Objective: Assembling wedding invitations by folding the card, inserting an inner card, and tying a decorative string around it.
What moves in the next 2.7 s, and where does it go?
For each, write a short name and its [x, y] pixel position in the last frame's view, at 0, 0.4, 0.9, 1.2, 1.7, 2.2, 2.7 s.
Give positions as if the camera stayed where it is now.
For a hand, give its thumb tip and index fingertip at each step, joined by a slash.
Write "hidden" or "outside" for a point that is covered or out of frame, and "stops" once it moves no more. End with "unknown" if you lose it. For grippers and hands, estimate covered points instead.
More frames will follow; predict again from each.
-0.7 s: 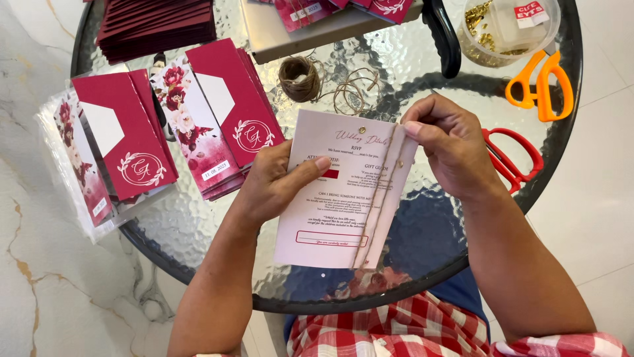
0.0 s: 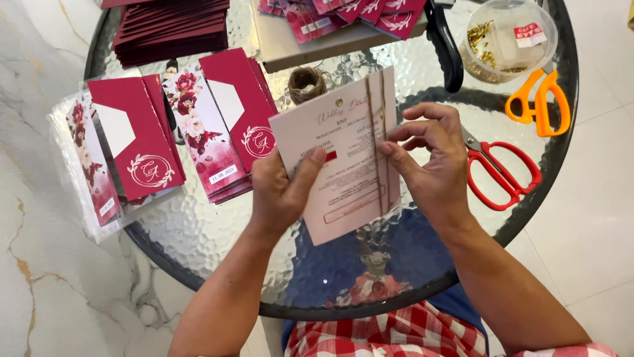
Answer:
white wedding details card stack: [338, 157] [340, 159] [325, 140] [300, 122] [282, 117] [260, 114] [268, 117]
loop of brown twine: [379, 143] [383, 140] [370, 123] [340, 100] [318, 93] [297, 87] [305, 93]
left hand: [328, 148]/[321, 163] [329, 153]/[323, 169] [292, 131]/[294, 144] [258, 117]/[267, 122] [236, 111]/[244, 113] [210, 107]/[219, 106] [222, 111]/[233, 109]
right hand: [381, 141]/[395, 134] [384, 132]/[392, 135] [391, 138]/[395, 141] [384, 148]/[390, 148] [381, 143]/[386, 139] [359, 160]/[359, 153] [368, 161]/[372, 159]

